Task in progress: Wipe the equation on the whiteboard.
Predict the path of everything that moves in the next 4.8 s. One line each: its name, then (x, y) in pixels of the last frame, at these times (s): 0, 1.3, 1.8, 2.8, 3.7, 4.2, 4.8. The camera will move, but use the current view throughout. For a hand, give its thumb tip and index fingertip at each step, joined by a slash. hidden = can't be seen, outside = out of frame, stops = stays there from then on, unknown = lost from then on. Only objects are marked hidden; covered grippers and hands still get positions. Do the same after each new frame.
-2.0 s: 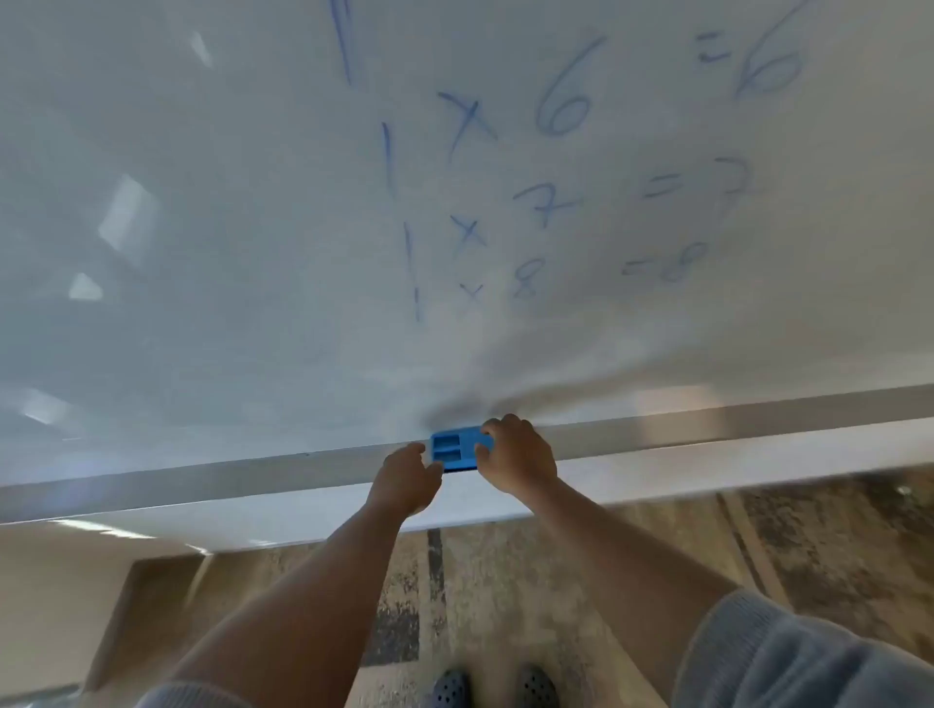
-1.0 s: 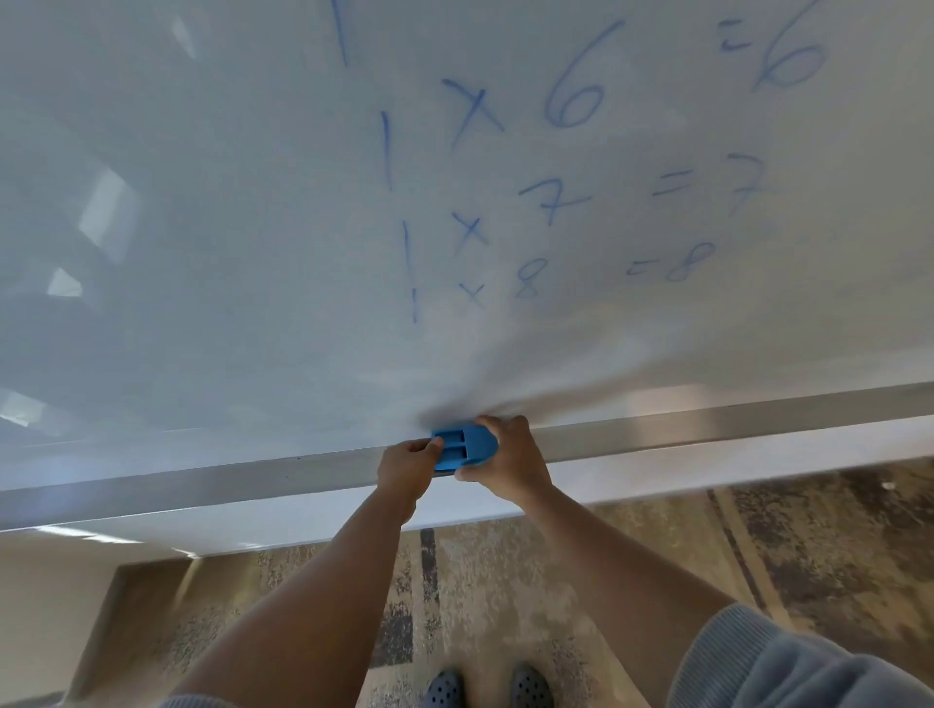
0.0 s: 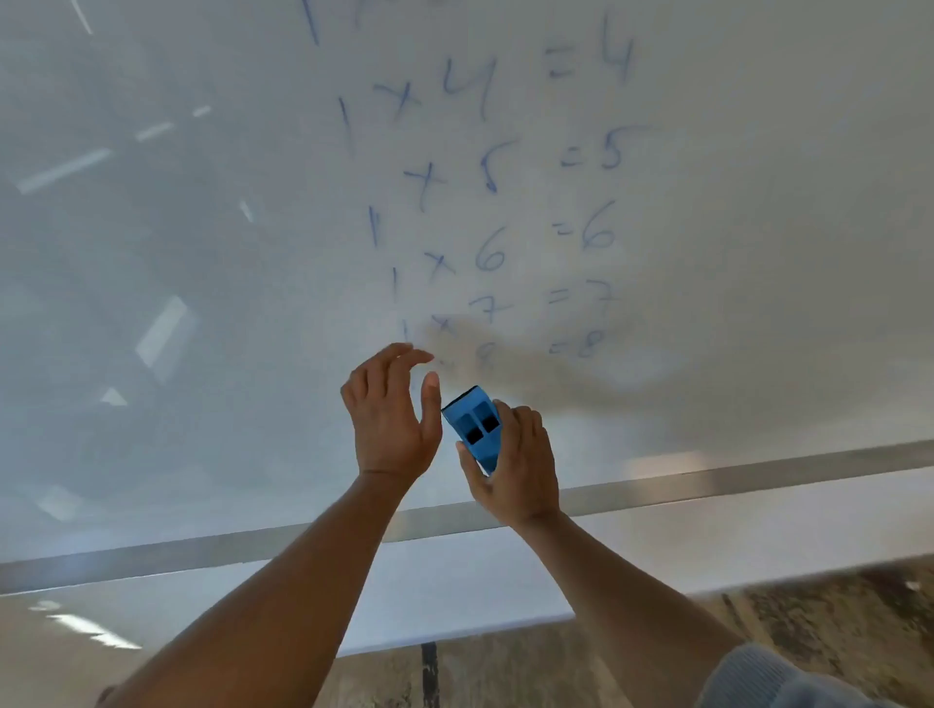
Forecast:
blue whiteboard eraser: (480, 432) outside outside outside outside outside outside
left hand: (425, 373)/(423, 357) outside outside outside outside outside outside
right hand: (460, 447)/(496, 406) outside outside outside outside outside outside

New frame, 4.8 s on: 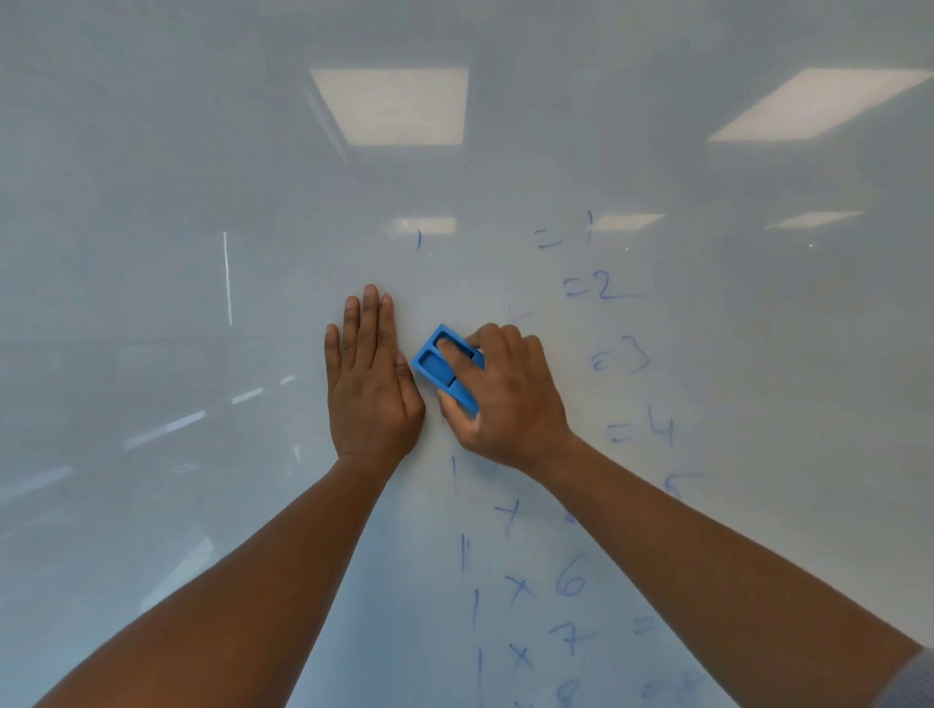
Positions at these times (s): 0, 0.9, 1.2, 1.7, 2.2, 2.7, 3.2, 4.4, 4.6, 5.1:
blue whiteboard eraser: (452, 371) (595, 233) (577, 269) (589, 295) (558, 253) (606, 222) (472, 439) (473, 392) (442, 453) (461, 488)
left hand: (390, 356)/(374, 299) (415, 313)/(397, 257) (443, 244)/(429, 190) (449, 246)/(435, 188) (450, 246)/(434, 189) (448, 247)/(434, 190) (447, 245)/(435, 189) (445, 251)/(435, 194) stops
right hand: (446, 391)/(453, 337) (577, 245)/(604, 216) (563, 280)/(588, 244) (570, 304)/(598, 274) (543, 267)/(568, 231) (583, 231)/(615, 205) (469, 462)/(473, 411) (465, 411)/(479, 363) (444, 476)/(442, 420) (468, 519)/(453, 465)

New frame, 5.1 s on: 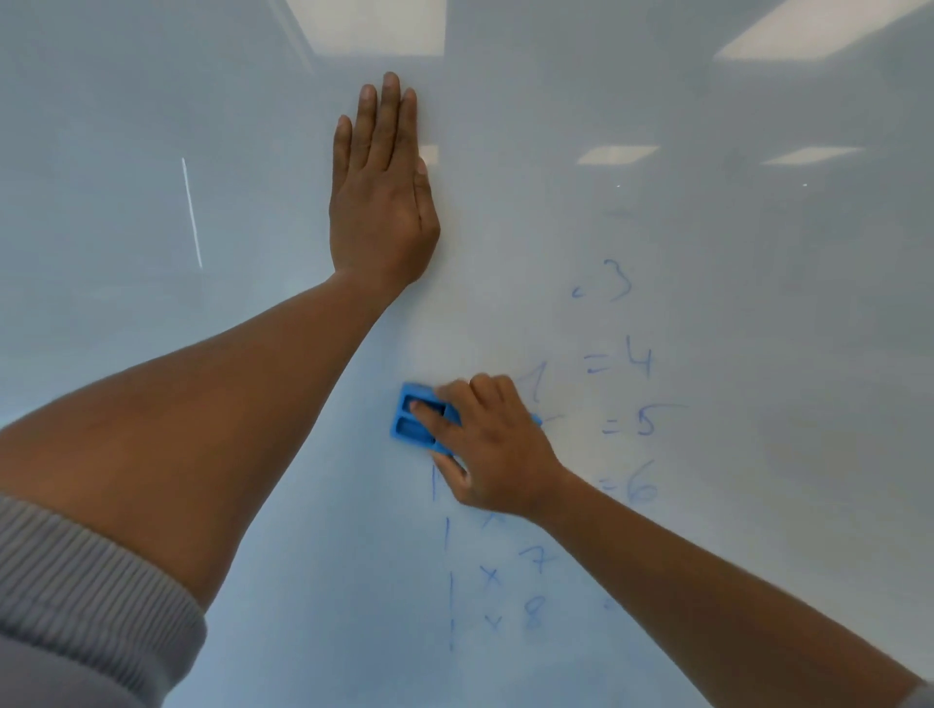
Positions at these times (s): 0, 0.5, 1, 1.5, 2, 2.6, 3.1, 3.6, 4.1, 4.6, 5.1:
blue whiteboard eraser: (430, 420) (554, 292) (609, 221) (538, 200) (412, 93) (399, 110) (419, 160) (460, 160) (543, 297) (506, 393) (590, 336)
left hand: (408, 158)/(397, 87) (446, 193)/(434, 121) (468, 222)/(460, 155) (444, 241)/(437, 175) (374, 262)/(363, 200) (370, 266)/(361, 202) (375, 264)/(360, 202) (383, 261)/(361, 200) (449, 260)/(438, 194) (450, 262)/(439, 199) (448, 265)/(437, 205)
right hand: (439, 451)/(422, 397) (540, 319)/(553, 270) (593, 245)/(612, 204) (521, 219)/(548, 178) (402, 123)/(421, 68) (393, 141)/(410, 87) (412, 187)/(426, 131) (448, 184)/(473, 139) (525, 306)/(556, 271) (492, 409)/(512, 367) (567, 338)/(602, 312)

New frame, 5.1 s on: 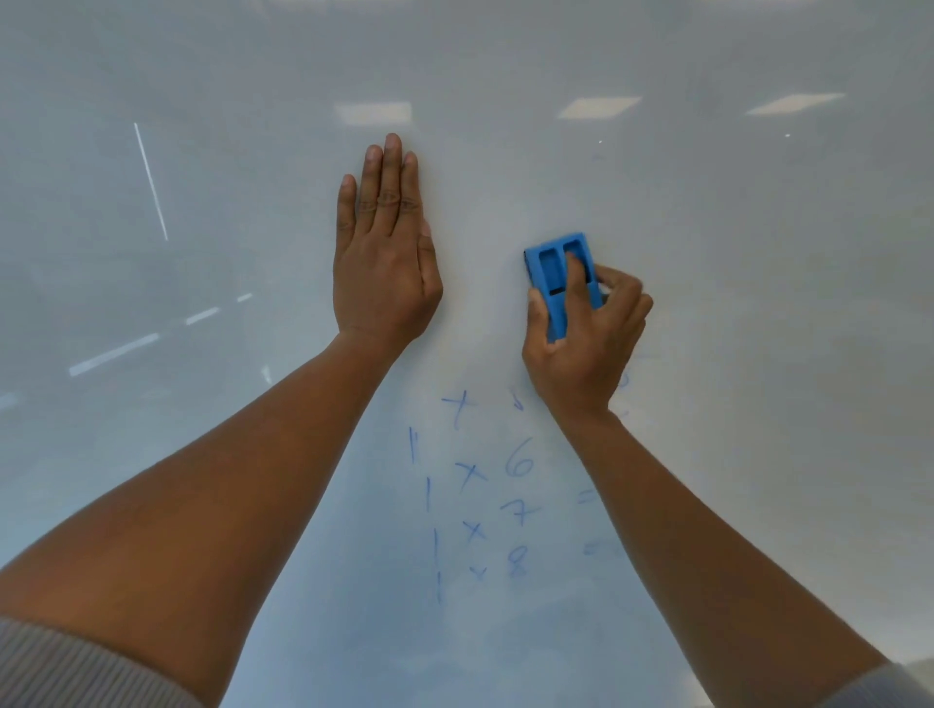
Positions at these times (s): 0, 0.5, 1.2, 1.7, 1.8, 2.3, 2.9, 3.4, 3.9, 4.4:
blue whiteboard eraser: (563, 288) (629, 309) (490, 396) (449, 414) (440, 457) (453, 409) (450, 454) (563, 387) (531, 464) (620, 369)
left hand: (412, 218)/(396, 152) (407, 228)/(396, 162) (406, 237)/(395, 172) (405, 249)/(396, 185) (404, 252)/(395, 188) (408, 257)/(395, 194) (404, 261)/(393, 201) (470, 317)/(466, 260) stops
right hand: (540, 291)/(574, 262) (601, 310)/(638, 285) (476, 416)/(490, 372) (450, 437)/(444, 390) (444, 482)/(423, 443) (453, 439)/(435, 392) (456, 479)/(427, 443) (556, 406)/(559, 367) (537, 479)/(520, 441) (604, 374)/(623, 343)

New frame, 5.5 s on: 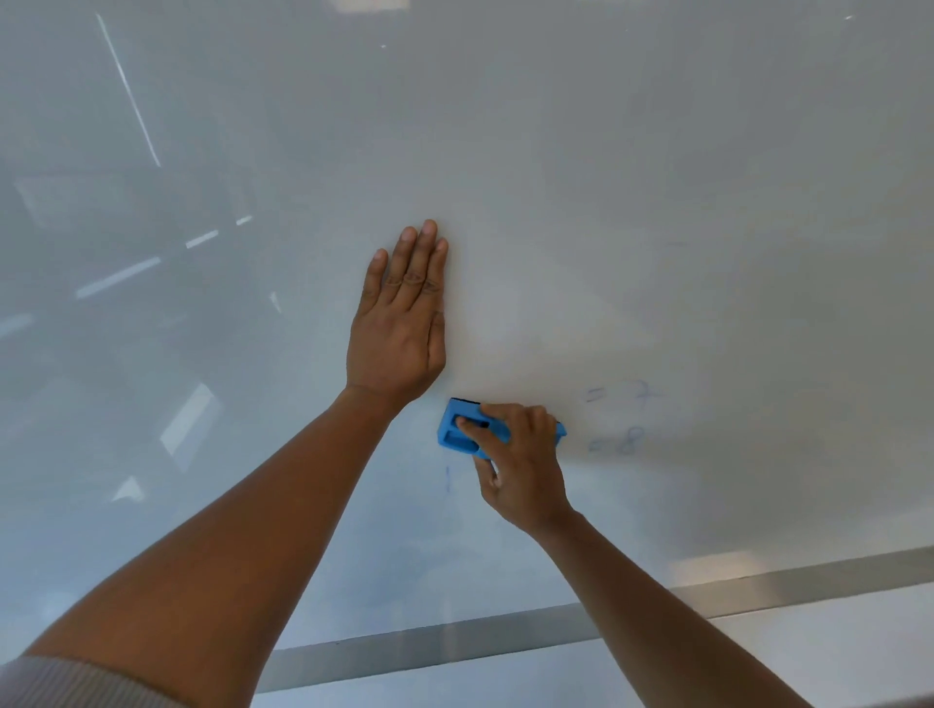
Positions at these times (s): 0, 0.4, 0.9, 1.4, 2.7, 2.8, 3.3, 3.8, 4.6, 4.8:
blue whiteboard eraser: (480, 431) (479, 394) (488, 450) (479, 464) (460, 451) (456, 455) (518, 426) (500, 449) (578, 395) (551, 438)
left hand: (427, 296)/(431, 235) (427, 293)/(431, 235) (426, 296)/(430, 237) (426, 307)/(427, 250) (408, 363)/(404, 312) (407, 362)/(403, 312) (406, 368)/(403, 316) (411, 367)/(401, 316) (453, 372)/(442, 321) (472, 357)/(467, 304)
right hand: (480, 455)/(463, 418) (477, 417)/(473, 377) (484, 465)/(459, 444) (475, 481)/(448, 458) (435, 460)/(458, 429) (433, 469)/(456, 436) (509, 440)/(519, 412) (502, 464)/(489, 435) (562, 404)/(576, 378) (549, 452)/(543, 422)

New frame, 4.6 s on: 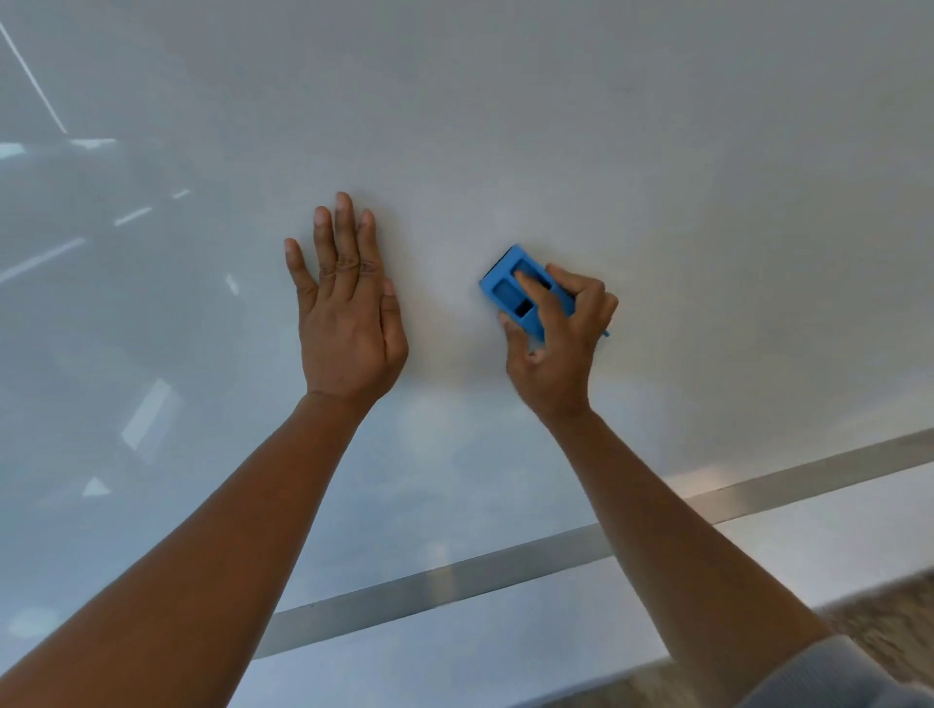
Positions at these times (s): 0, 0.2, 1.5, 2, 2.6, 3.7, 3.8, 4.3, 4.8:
blue whiteboard eraser: (528, 295) (503, 350) (590, 315) (637, 278) (662, 7) (431, 408) (430, 411) (427, 445) (522, 275)
left hand: (372, 274)/(348, 208) (393, 254)/(377, 184) (392, 256)/(379, 185) (400, 253)/(380, 186) (374, 159)/(347, 76) (315, 122)/(294, 19) (316, 142)/(294, 48) (335, 266)/(313, 202) (332, 289)/(314, 220)
right hand: (511, 309)/(524, 274) (504, 369)/(491, 331) (558, 315)/(599, 299) (598, 285)/(647, 265) (621, 26)/outside (438, 427)/(389, 409) (434, 427)/(388, 410) (430, 459)/(387, 446) (502, 287)/(522, 244)

